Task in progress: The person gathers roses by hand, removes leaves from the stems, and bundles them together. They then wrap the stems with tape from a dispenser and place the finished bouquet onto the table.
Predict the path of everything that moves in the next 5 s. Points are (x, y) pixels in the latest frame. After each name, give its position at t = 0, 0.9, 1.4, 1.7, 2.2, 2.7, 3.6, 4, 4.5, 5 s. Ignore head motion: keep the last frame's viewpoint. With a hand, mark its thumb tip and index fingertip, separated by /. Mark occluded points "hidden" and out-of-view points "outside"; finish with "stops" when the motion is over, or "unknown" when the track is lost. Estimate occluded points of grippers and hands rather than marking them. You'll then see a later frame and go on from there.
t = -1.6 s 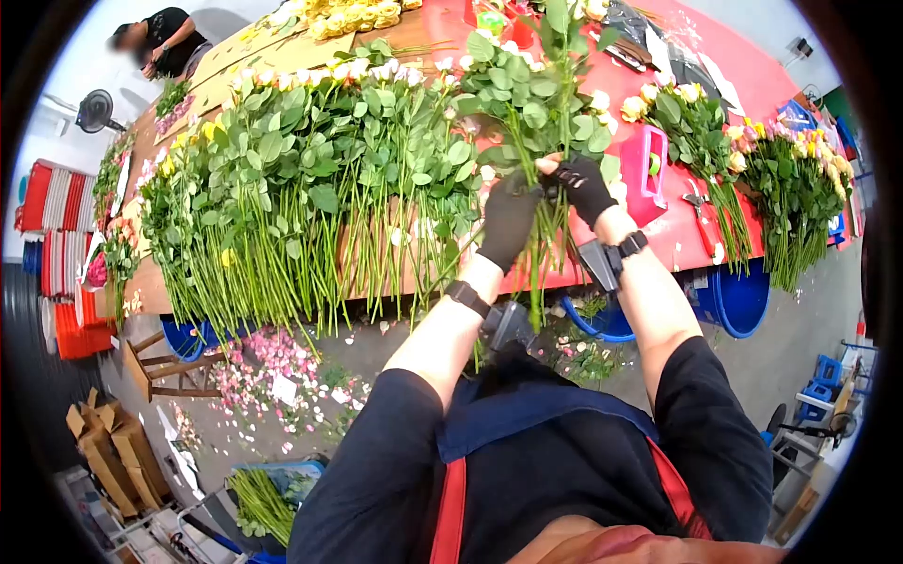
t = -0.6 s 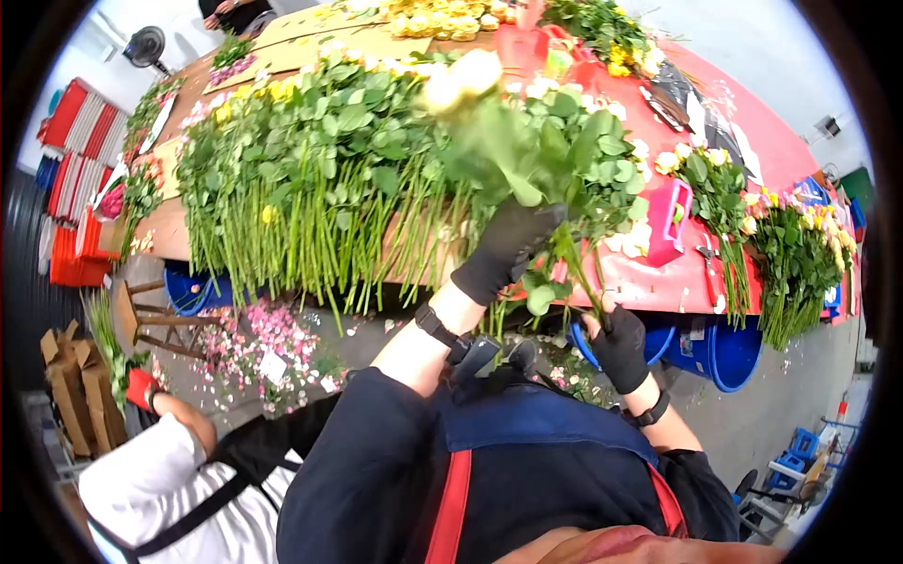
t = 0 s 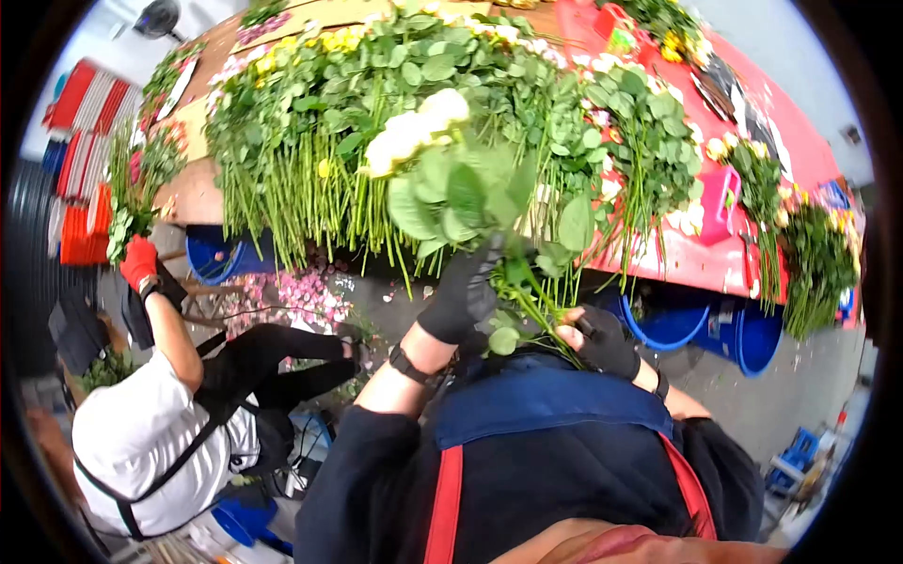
mixed-color rose bouquet: (473, 204) (345, 219) (406, 203) (387, 208) (316, 181) (285, 187) (317, 180) (322, 175) (304, 163) (304, 173)
single pink rose: hidden hidden hidden hidden hidden hidden hidden hidden (423, 100) (394, 135)
left hand: (493, 247)/(507, 240) (367, 238)/(388, 248) (442, 218)/(457, 221) (432, 218)/(442, 223) (345, 194)/(366, 188) (287, 211)/(303, 203) (317, 195)/(338, 191) (325, 201)/(342, 190) (306, 191)/(326, 183) (307, 209)/(322, 192)
right hand: (561, 332)/(565, 326) (567, 166)/(572, 173) (581, 218)/(588, 227) (610, 213)/(611, 210) (550, 216)/(541, 229) (353, 282)/(358, 278) (404, 295)/(417, 291) (410, 302)/(416, 293) (405, 293)/(409, 284) (397, 271)/(399, 261)

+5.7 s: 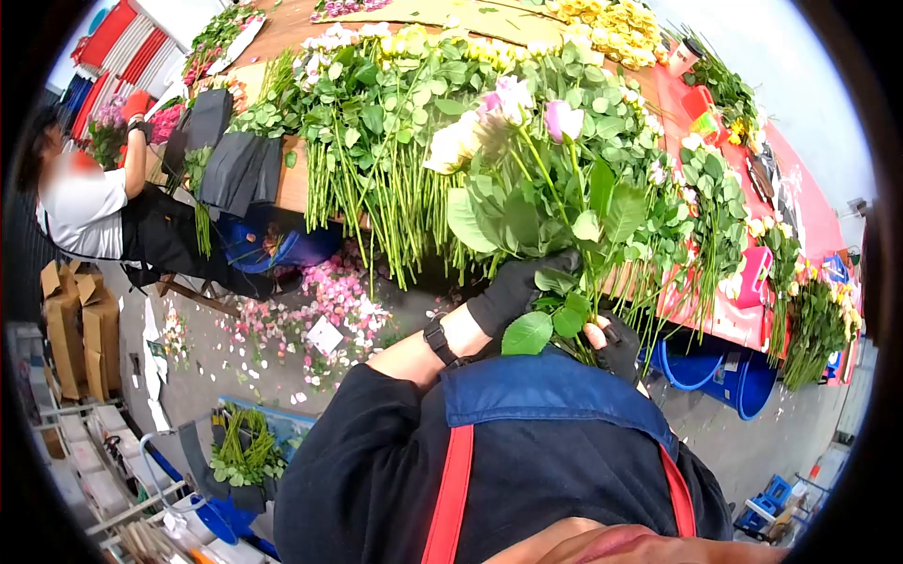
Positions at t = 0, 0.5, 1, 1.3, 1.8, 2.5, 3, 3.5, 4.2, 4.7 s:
mixed-color rose bouquet: (525, 219) (536, 220) (482, 222) (446, 210) (392, 188) (402, 187) (418, 184) (439, 183) (384, 171) (345, 168)
single pink rose: (581, 197) (664, 200) (651, 222) (651, 222) (651, 222) (651, 222) (651, 222) hidden hidden hidden
left hand: (562, 274)/(571, 263) (575, 266)/(582, 247) (522, 229)/(534, 225) (488, 242)/(494, 228) (424, 212)/(441, 208) (431, 207)/(447, 203) (454, 203)/(470, 196) (470, 217)/(478, 201) (409, 191)/(428, 189) (360, 189)/(377, 191)
right hand: (588, 328)/(586, 318) (642, 309)/(636, 308) (590, 197)/(597, 207) (540, 168)/(563, 169) (583, 171)/(595, 164) (571, 189)/(580, 191) (574, 186)/(581, 193) (604, 194)/(614, 191) (569, 172)/(571, 189) (396, 245)/(402, 239)

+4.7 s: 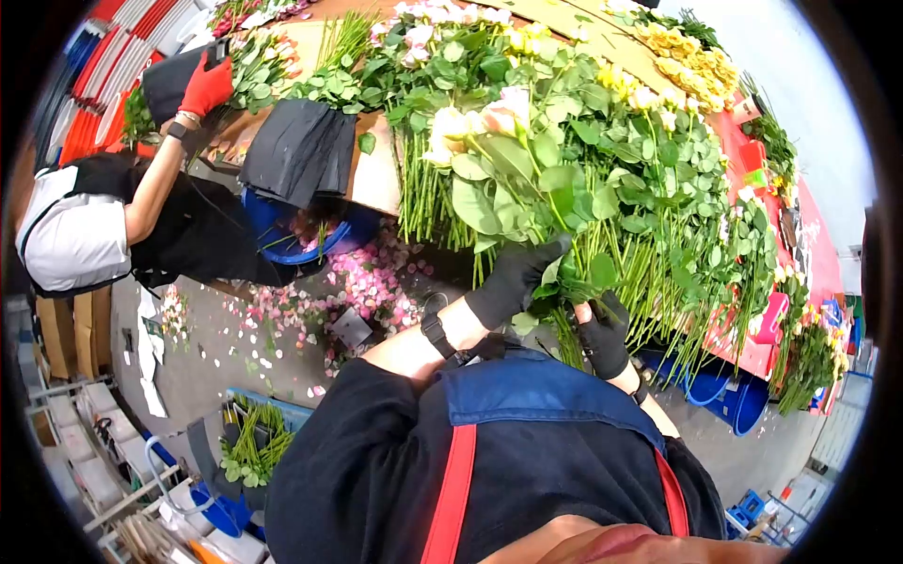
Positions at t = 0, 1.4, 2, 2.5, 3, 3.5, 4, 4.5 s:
mixed-color rose bouquet: (522, 197) (387, 194) (376, 189) (370, 181) (357, 187) (395, 216) (393, 224) (368, 224)
left hand: (559, 236)/(567, 239) (416, 211)/(430, 215) (396, 223)/(421, 216) (408, 253)/(420, 238) (404, 263)/(411, 238) (406, 258)/(435, 250) (393, 267)/(424, 254) (401, 268)/(418, 255)
right hand: (579, 300)/(578, 291) (551, 162)/(551, 171) (448, 262)/(455, 257) (451, 253)/(455, 249) (490, 265)/(491, 257) (467, 289)/(466, 280) (471, 300)/(470, 292) (456, 288)/(464, 279)

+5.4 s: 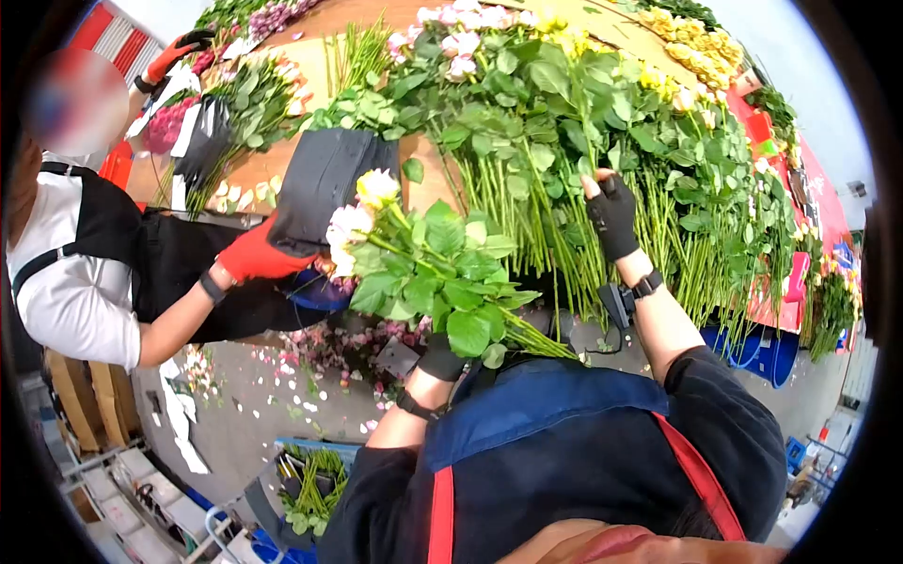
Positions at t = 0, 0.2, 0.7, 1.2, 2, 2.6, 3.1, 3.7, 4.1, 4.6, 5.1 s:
mixed-color rose bouquet: (430, 268) (436, 271) (433, 252) (604, 259) (728, 431) (744, 442) (776, 398) (813, 321) (807, 323) (804, 321) (804, 309)
left hand: (451, 283)/(473, 272) (447, 281)/(471, 271) (439, 255)/(470, 245) (621, 326)/(642, 319) (721, 454)/(720, 452) (740, 457)/(740, 456) (772, 414)/(772, 413) (805, 360)/(804, 352) (806, 344)/(811, 335) (804, 330)/(805, 325) (804, 317)/(803, 311)
right hand: (585, 178)/(590, 179) (541, 168)/(547, 171) (586, 181)/(582, 184) (645, 353)/(646, 346) (700, 463)/(710, 449) (728, 460)/(737, 450) (764, 416)/(770, 407) (799, 366)/(801, 355) (806, 352)/(805, 342) (815, 343)/(812, 343) (796, 373)/(796, 365)

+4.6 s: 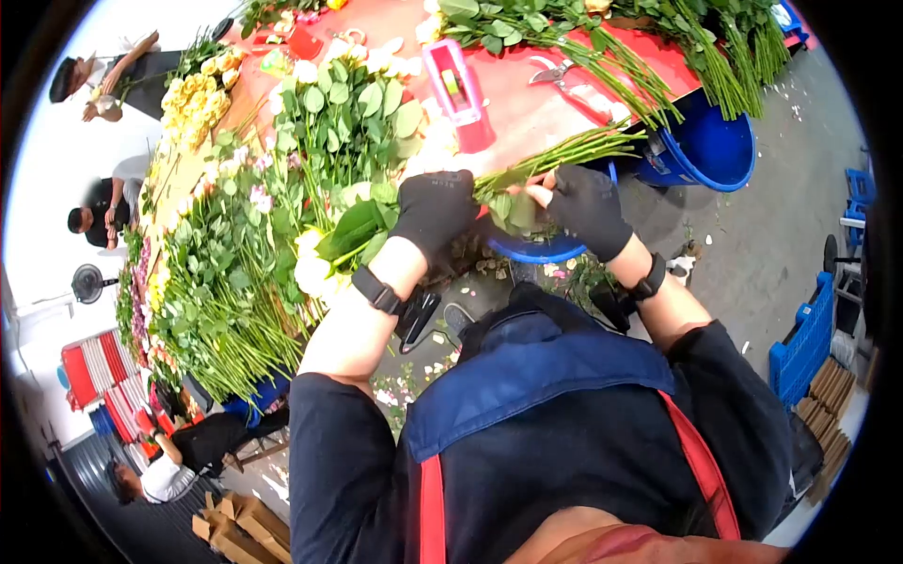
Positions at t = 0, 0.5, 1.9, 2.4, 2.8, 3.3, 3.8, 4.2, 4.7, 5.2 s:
mixed-color rose bouquet: (423, 211) (397, 198) (396, 183) (425, 220) (498, 266) (480, 217) (441, 201) (489, 17) (524, 10) (489, 19)
left hand: (472, 204)/(458, 196) (431, 194)/(422, 185) (437, 170)/(422, 161) (475, 206)/(455, 202) (530, 244)/(543, 245) (530, 216)/(504, 220) (518, 213)/(480, 194) (590, 73)/(587, 32) (373, 217)/(359, 204) (324, 232)/(311, 237)
right hand: (534, 192)/(543, 189) (621, 241)/(606, 226) (466, 185)/(471, 191) (516, 205)/(498, 201) (522, 227)/(502, 226) (580, 249)/(580, 225) (641, 275)/(645, 261) (639, 141)/(644, 107) (601, 65)/(609, 44) (323, 215)/(343, 211)

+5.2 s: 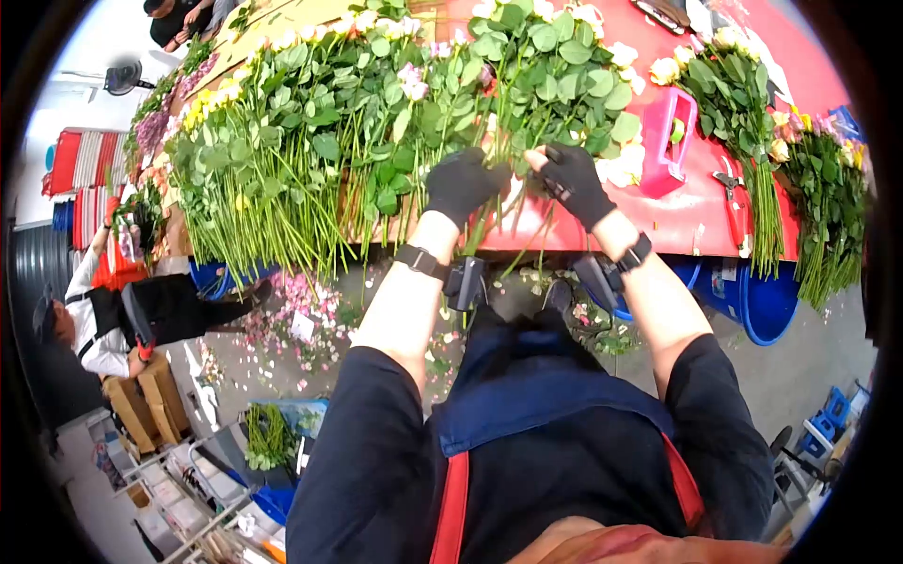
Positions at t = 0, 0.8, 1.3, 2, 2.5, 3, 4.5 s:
bunch of cream roses: (529, 106) (509, 80) (504, 43) (417, 158) (423, 175) (405, 193) (239, 268)
left hand: (512, 171)/(479, 162) (483, 158)/(481, 159) (483, 193)/(494, 167) (447, 251)/(460, 217) (449, 249)/(464, 225) (446, 264)/(449, 240) (260, 288)/(266, 272)
right hand: (531, 155)/(544, 165) (532, 106)/(526, 112) (549, 169)/(552, 173) (520, 295)/(515, 283) (518, 310)/(517, 290) (542, 289)/(543, 284) (386, 204)/(401, 201)

